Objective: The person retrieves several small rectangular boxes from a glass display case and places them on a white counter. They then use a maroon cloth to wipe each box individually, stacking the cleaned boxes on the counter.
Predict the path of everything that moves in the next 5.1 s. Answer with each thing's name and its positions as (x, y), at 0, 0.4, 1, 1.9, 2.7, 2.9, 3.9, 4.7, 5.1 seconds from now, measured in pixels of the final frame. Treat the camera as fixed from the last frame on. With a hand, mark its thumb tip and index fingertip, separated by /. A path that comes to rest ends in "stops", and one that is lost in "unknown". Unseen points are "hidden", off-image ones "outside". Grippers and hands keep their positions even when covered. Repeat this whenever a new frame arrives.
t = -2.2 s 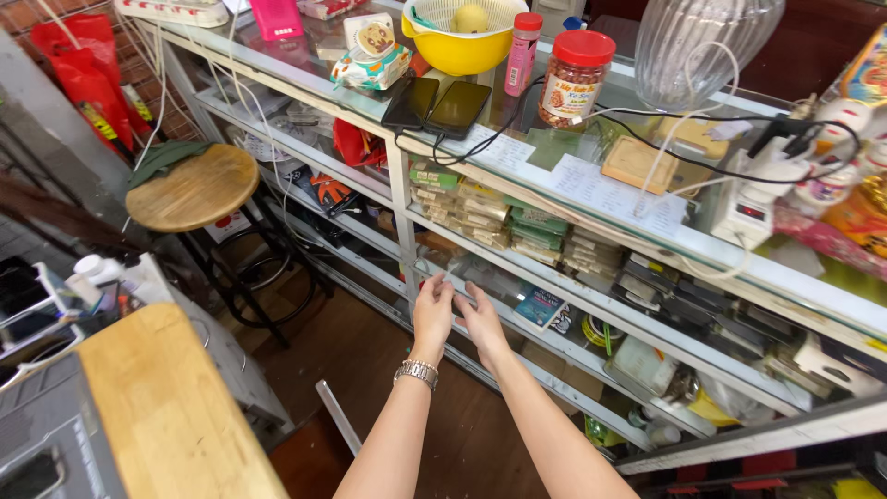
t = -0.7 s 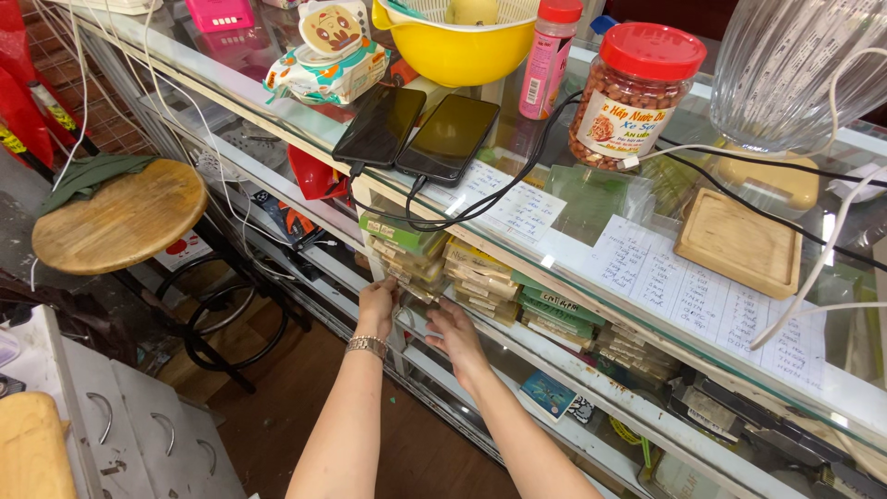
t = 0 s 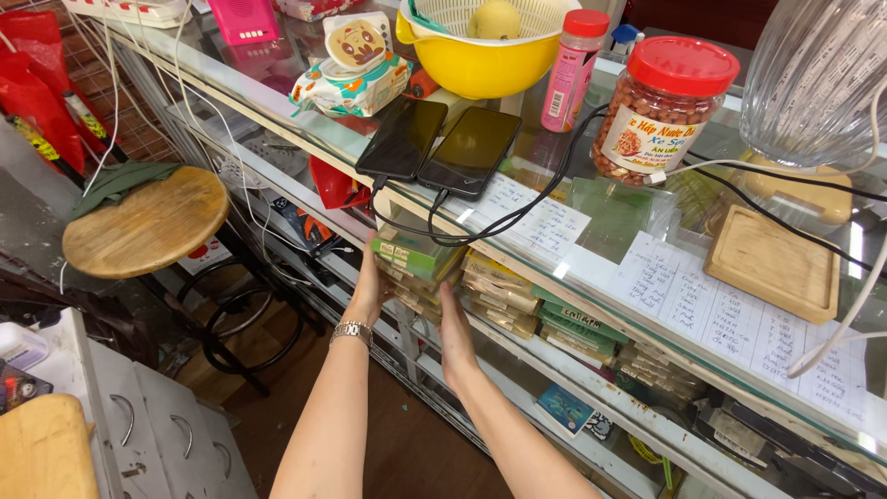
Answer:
stack of phone case boxes with green-edged clear top: (414, 263) (413, 278) (417, 317) outside outside hidden hidden hidden hidden
left hand: (364, 236)/(386, 246) (343, 240)/(381, 271) (374, 310)/(394, 316) outside unknown
right hand: (445, 287)/(448, 288) (456, 296)/(455, 298) (459, 337)/(448, 327) outside/(415, 476) outside outside unknown

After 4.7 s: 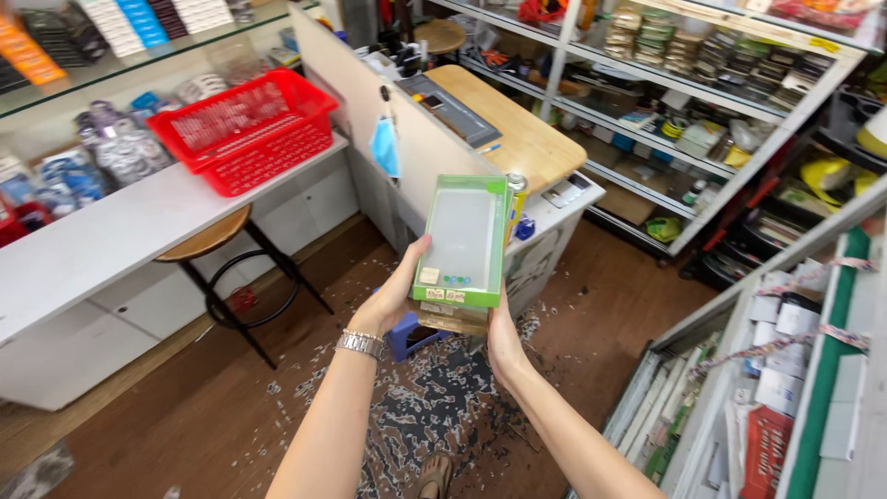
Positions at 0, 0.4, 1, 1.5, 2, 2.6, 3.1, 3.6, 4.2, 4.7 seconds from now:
stack of phone case boxes with green-edged clear top: (463, 249) (362, 234) (233, 190) (139, 172) (148, 182) (119, 172) (131, 168) stops
large empty red plastic basket: (249, 130) (249, 130) (249, 130) (249, 130) (249, 130) (249, 130) (249, 130) (269, 136) (286, 141) (323, 198)
left hand: (425, 238)/(442, 251) (325, 227)/(356, 241) (200, 196)/(238, 211) (107, 183)/(152, 205) (106, 181)/(141, 203) (104, 184)/(113, 194) (99, 163)/(95, 175) (228, 169)/(190, 161) (202, 166)/(179, 150) (224, 178)/(217, 158)
right hand: (501, 281)/(492, 266) (412, 249)/(405, 242) (301, 209)/(287, 214) (207, 192)/(203, 202) (222, 210)/(219, 215) (162, 171)/(184, 174) (161, 153)/(181, 152) (317, 135)/(332, 133) (331, 179)/(327, 186) (351, 245)/(347, 248)

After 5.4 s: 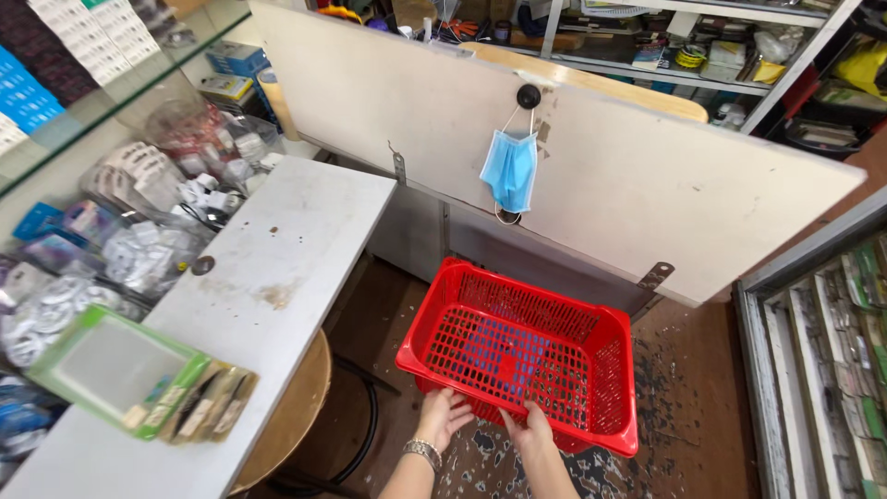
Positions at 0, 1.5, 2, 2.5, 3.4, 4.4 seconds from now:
stack of phone case boxes with green-edged clear top: (136, 380) (136, 380) (176, 356) (217, 280) (196, 261) hidden
large empty red plastic basket: (520, 355) (491, 317) stops
left hand: (451, 385)/(447, 384) (142, 369)/(100, 364) (82, 379)/(182, 365) (142, 290)/(218, 306) (449, 232)/(450, 233) outside/(858, 249)
right hand: (528, 398)/(523, 395) (334, 258)/(324, 261) (205, 294)/(228, 318) (227, 237)/(241, 265) (471, 222)/(458, 227) outside

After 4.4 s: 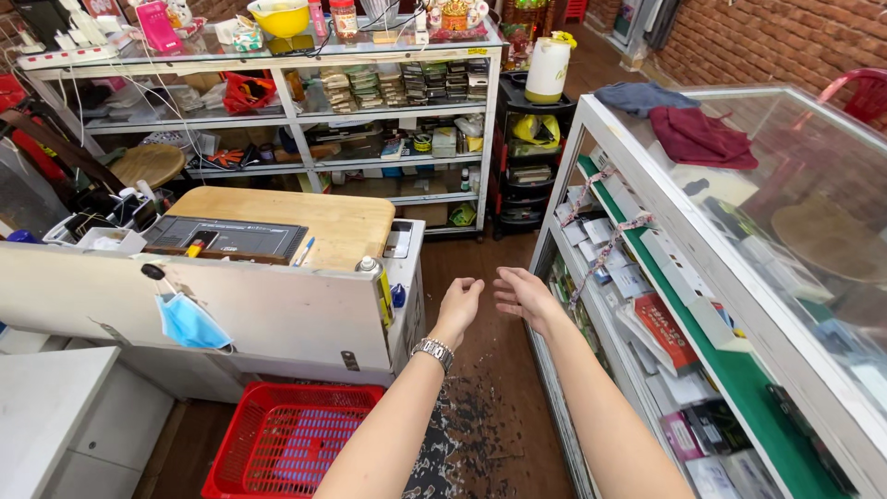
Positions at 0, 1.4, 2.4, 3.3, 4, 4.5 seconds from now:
left hand: (479, 281)/(472, 281) (398, 152)/(392, 140) (311, 113)/(309, 129) (287, 121)/(313, 141) (303, 101)/(318, 122) (307, 98)/(320, 119)
right hand: (505, 272)/(498, 270) (398, 138)/(395, 145) (350, 131)/(351, 129) (350, 128)/(349, 136) (351, 115)/(343, 126) (346, 93)/(346, 104)

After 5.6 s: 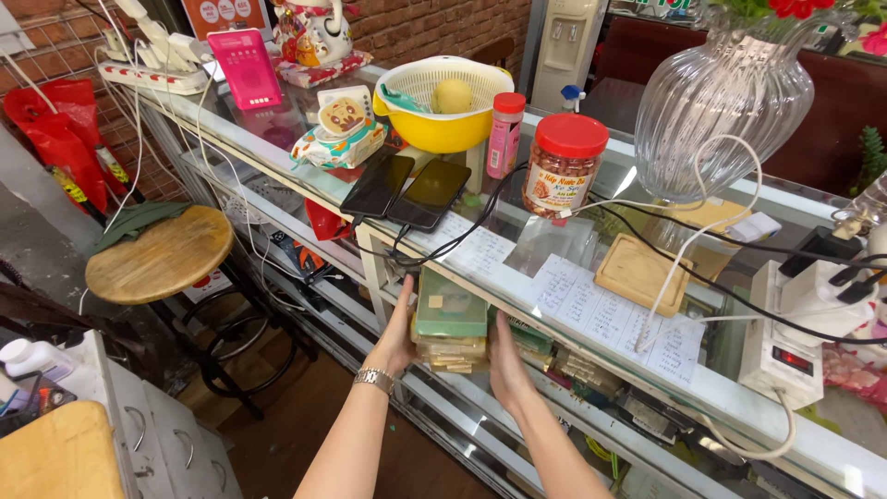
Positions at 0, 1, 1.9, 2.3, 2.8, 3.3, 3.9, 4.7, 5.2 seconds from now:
stack of yellow boxes with pale green top box: (450, 319) (452, 315) (384, 363) (297, 395) outside outside hidden hidden hidden
left hand: (407, 280)/(431, 297) (407, 287)/(441, 308) (331, 395)/(372, 384) (217, 471)/(285, 427) outside unknown
right hand: (500, 312)/(492, 312) (496, 312)/(491, 312) (428, 379)/(413, 369) (352, 414)/(335, 407) outside outside unknown

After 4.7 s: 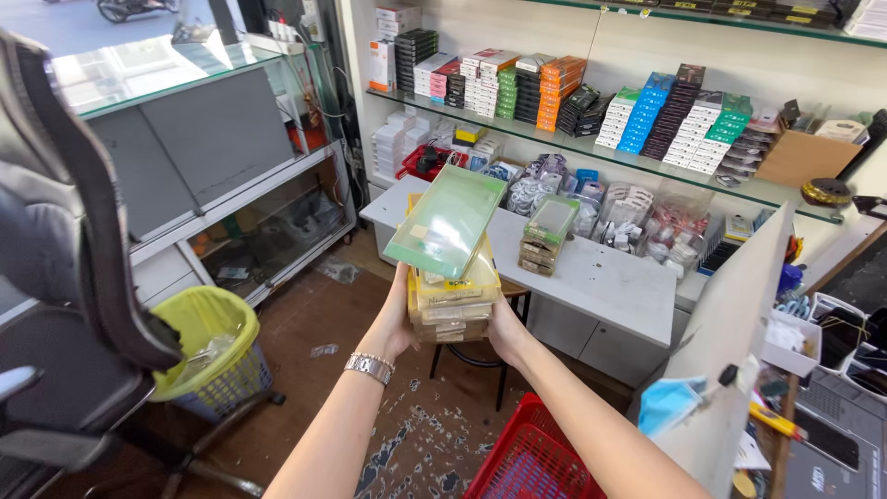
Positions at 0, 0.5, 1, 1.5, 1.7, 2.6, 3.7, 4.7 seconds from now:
stack of phone case boxes with green-edged clear top: (547, 233) (547, 233) (547, 233) (547, 233) (547, 233) (546, 232) (479, 204) hidden
stack of yellow boxes with pale green top box: (449, 256) (478, 211) (588, 193) (629, 244) (622, 255) (595, 245) (518, 217) (495, 187)
left hand: (399, 254)/(437, 269) (440, 206)/(466, 226) (550, 199)/(570, 220) (592, 247)/(600, 259) (589, 255)/(597, 272) (529, 209)/(533, 240) (473, 185)/(474, 203) (655, 410)/(660, 424)
right hand: (488, 278)/(467, 280) (503, 250)/(496, 250) (615, 252)/(604, 251) (646, 307)/(645, 308) (642, 309)/(636, 310) (620, 294)/(604, 297) (551, 251)/(542, 260) (656, 435)/(678, 444)

